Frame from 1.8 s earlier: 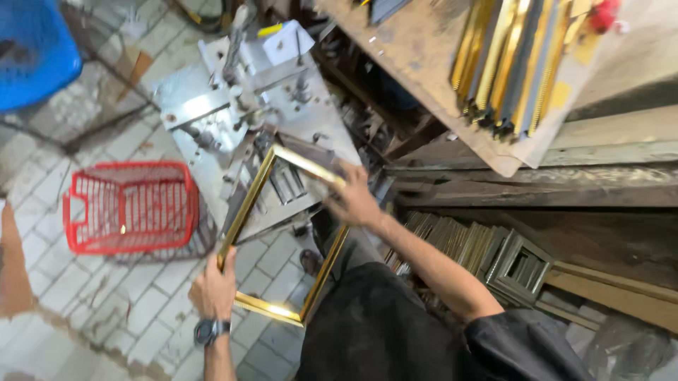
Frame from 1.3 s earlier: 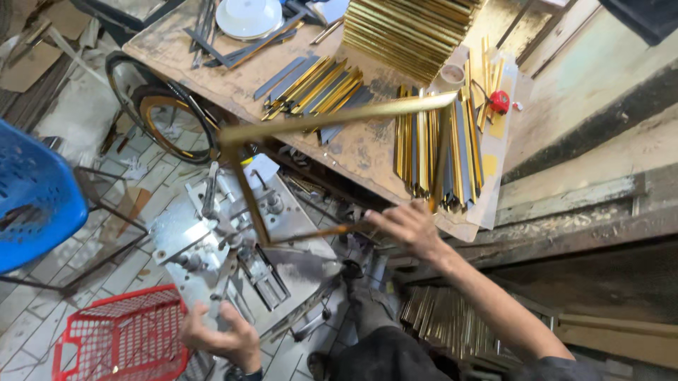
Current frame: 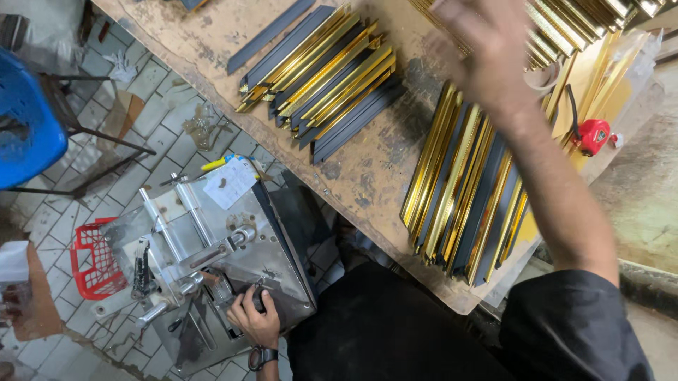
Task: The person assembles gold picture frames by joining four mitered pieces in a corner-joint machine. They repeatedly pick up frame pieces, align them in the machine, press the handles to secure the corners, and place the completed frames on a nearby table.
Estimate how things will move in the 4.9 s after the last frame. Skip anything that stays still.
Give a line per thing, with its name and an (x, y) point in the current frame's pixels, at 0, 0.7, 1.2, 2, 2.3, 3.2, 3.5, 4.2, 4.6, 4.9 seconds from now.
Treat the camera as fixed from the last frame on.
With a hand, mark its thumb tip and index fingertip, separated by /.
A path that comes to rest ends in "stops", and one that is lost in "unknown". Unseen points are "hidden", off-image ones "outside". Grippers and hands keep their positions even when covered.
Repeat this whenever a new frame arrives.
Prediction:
short gold mitered frame piece: hidden (321, 150) (320, 247) (209, 321) (215, 263) (206, 265) (205, 265) (209, 264) (218, 260) (223, 253)
long gold mitered frame piece: hidden hidden (480, 173) (326, 310) (308, 276) (295, 249) (295, 248) (291, 250) (298, 253) (300, 249)
left hand: (265, 292)/(252, 287) (272, 283)/(261, 288) (317, 264)/(305, 250) (217, 329)/(205, 319) (222, 275)/(214, 266) (220, 273)/(207, 266) (219, 274)/(205, 266) (219, 274)/(207, 265) (226, 262)/(208, 254) (227, 264)/(220, 255)

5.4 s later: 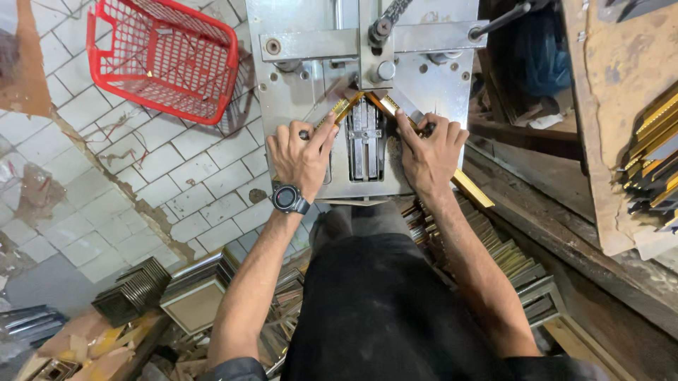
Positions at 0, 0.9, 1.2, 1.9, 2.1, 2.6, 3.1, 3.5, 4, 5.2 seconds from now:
short gold mitered frame piece: (339, 111) (365, 157) outside outside outside hidden hidden hidden hidden hidden
long gold mitered frame piece: (431, 150) (432, 182) outside outside stops
short gold mitered frame piece: hidden hidden hidden outside outside (388, 99) (363, 95) (367, 87) (368, 91) (379, 76)
long gold mitered frame piece: hidden hidden hidden outside outside (526, 173) (453, 127) (460, 123) (454, 123) (465, 115)
left hand: (334, 129)/(333, 111) (346, 168)/(342, 153) (376, 176)/(377, 165) outside outside (369, 131)/(374, 107) (361, 116)/(358, 97) (361, 107)/(361, 88) (367, 106)/(358, 85) (373, 91)/(371, 78)
right hand: (411, 128)/(400, 108) (457, 213)/(457, 191) (667, 206)/outside outside outside (507, 172)/(513, 146) (432, 111)/(428, 95) (431, 105)/(429, 89) (429, 105)/(429, 90) (431, 95)/(437, 74)

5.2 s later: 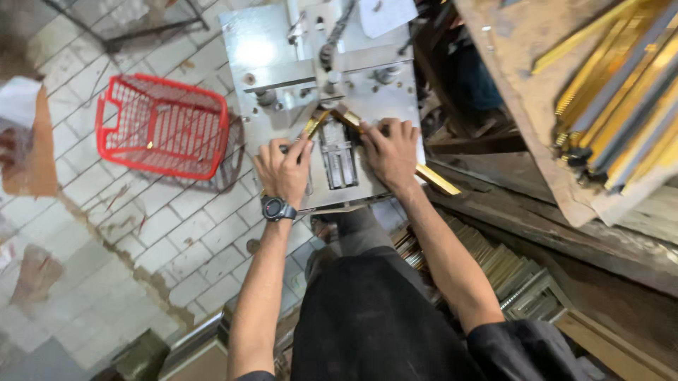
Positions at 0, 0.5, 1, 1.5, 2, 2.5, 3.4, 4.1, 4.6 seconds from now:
short gold mitered frame piece: hidden hidden outside (583, 23) (407, 167) (391, 181) (399, 155) (383, 156) (366, 246)
long gold mitered frame piece: (583, 36) (583, 36) (591, 22) (643, 45) (404, 244) (409, 263) (418, 241) (403, 244) (374, 260)
short gold mitered frame piece: (311, 127) (296, 284) (297, 293) (298, 301) (299, 309) (280, 289) (264, 296) (259, 301) outside
long gold mitered frame piece: (397, 151) (347, 247) (348, 248) (317, 264) (294, 201) (306, 202) (338, 253) (342, 256) (299, 326)
left hand: (309, 141)/(304, 130) (346, 232)/(351, 216) (322, 213)/(313, 204) (297, 241)/(265, 227) (298, 214)/(299, 190) (287, 209)/(319, 187) (351, 257)/(359, 240) (354, 264)/(374, 246) (306, 307)/(321, 288)
right hand: (364, 137)/(364, 119) (401, 244)/(400, 221) outside outside (439, 176)/(424, 160) (424, 183)/(422, 168) (439, 168)/(436, 150) (426, 163)/(422, 144) (396, 220)/(392, 208)

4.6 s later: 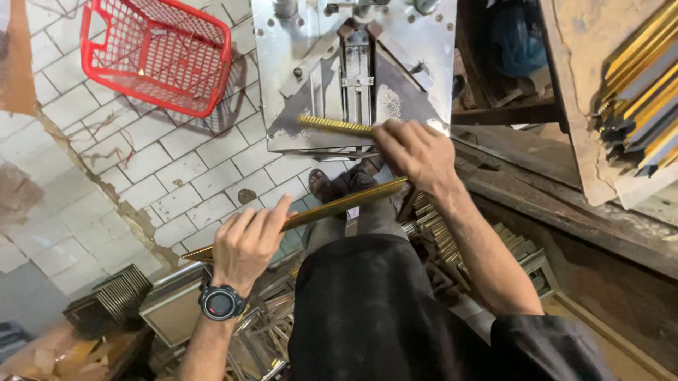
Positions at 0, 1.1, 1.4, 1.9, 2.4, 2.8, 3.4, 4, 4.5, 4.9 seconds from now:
short gold mitered frame piece: (344, 127) (432, 179) (429, 176) (432, 182) (436, 186) (449, 157) (419, 68) (383, 72) (393, 72) (398, 77)
long gold mitered frame piece: (355, 199) (311, 279) (318, 274) (324, 269) (326, 265) (327, 254) (393, 198) (383, 187) (391, 171) (388, 169)
short gold mitered frame piece: (217, 284) (321, 185) (315, 179) (311, 183) (311, 191) (337, 193) (220, 241) (291, 203) (306, 174) (306, 171)
long gold mitered frame piece: (270, 228) (349, 196) (344, 193) (345, 196) (347, 200) (366, 194) (259, 131) (302, 105) (308, 95) (305, 98)
left hand: (280, 214)/(296, 188) (308, 220)/(299, 213) (305, 216)/(299, 212) (306, 217)/(298, 212) (305, 221)/(296, 215) (313, 218)/(305, 208) (259, 138)/(233, 112) (313, 103)/(317, 79) (330, 79)/(328, 58) (327, 81)/(325, 59)
right hand: (379, 139)/(376, 124) (425, 193)/(425, 159) (421, 189)/(422, 156) (414, 195)/(426, 152) (415, 197)/(430, 152) (401, 187)/(412, 150) (435, 109)/(435, 81) (396, 95)/(397, 79) (408, 90)/(392, 66) (403, 88)/(388, 66)

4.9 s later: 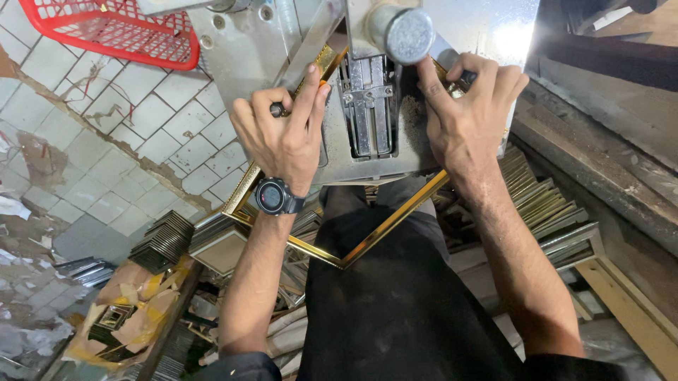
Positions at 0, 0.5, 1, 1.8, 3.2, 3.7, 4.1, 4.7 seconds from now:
short gold mitered frame piece: (441, 74) (423, 74) (424, 79) (448, 77) (435, 277) (212, 308) (258, 265) (258, 240)
long gold mitered frame piece: (403, 214) (398, 221) (398, 226) (398, 228) (255, 297) (191, 273) (271, 166) (263, 125)
short gold mitered frame piece: (284, 237) (283, 244) (280, 248) (282, 225) (67, 362) (331, 217) (407, 133) (388, 60)
long gold mitered frame piece: (288, 127) (298, 123) (292, 135) (311, 108) (234, 288) (332, 275) (378, 258) (374, 215)
left hand: (324, 90)/(316, 67) (342, 79)/(306, 43) (337, 100)/(329, 90) (307, 212)/(264, 205) (147, 310)/(147, 291) (265, 197)/(264, 193) (345, 106)/(328, 78) (299, 95)/(283, 72)
right hand: (447, 87)/(425, 58) (430, 85)/(426, 58) (430, 102)/(423, 75) (438, 112)/(463, 74) (389, 282)/(405, 277) (372, 275)/(374, 273) (405, 151)/(403, 129) (413, 87)/(402, 62)

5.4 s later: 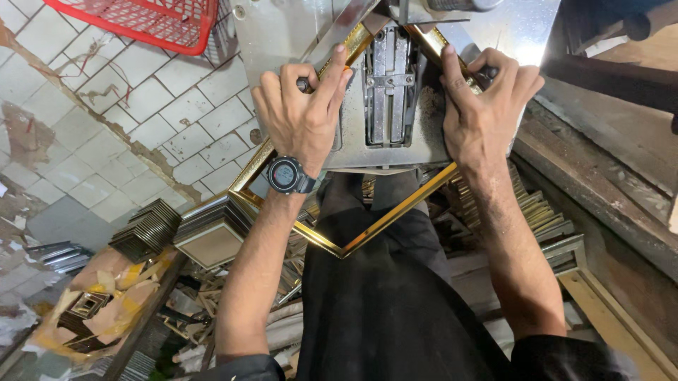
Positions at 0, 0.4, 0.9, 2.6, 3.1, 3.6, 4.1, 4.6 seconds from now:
short gold mitered frame piece: (288, 223) (291, 226) (287, 243) hidden hidden hidden hidden hidden
long gold mitered frame piece: (299, 108) (309, 103) (308, 128) hidden hidden hidden hidden hidden
short gold mitered frame piece: (445, 55) (440, 53) (446, 83) hidden hidden hidden hidden hidden
long gold mitered frame piece: (408, 203) (409, 209) (409, 228) hidden hidden hidden hidden hidden
left hand: (346, 75)/(343, 48) (356, 68)/(347, 40) (356, 89)/(355, 69) (479, 107)/(469, 73) (461, 65)/(444, 39) (555, 53)/(530, 42) outside outside
right hand: (464, 80)/(448, 53) (452, 76)/(446, 52) (459, 103)/(449, 71) unknown

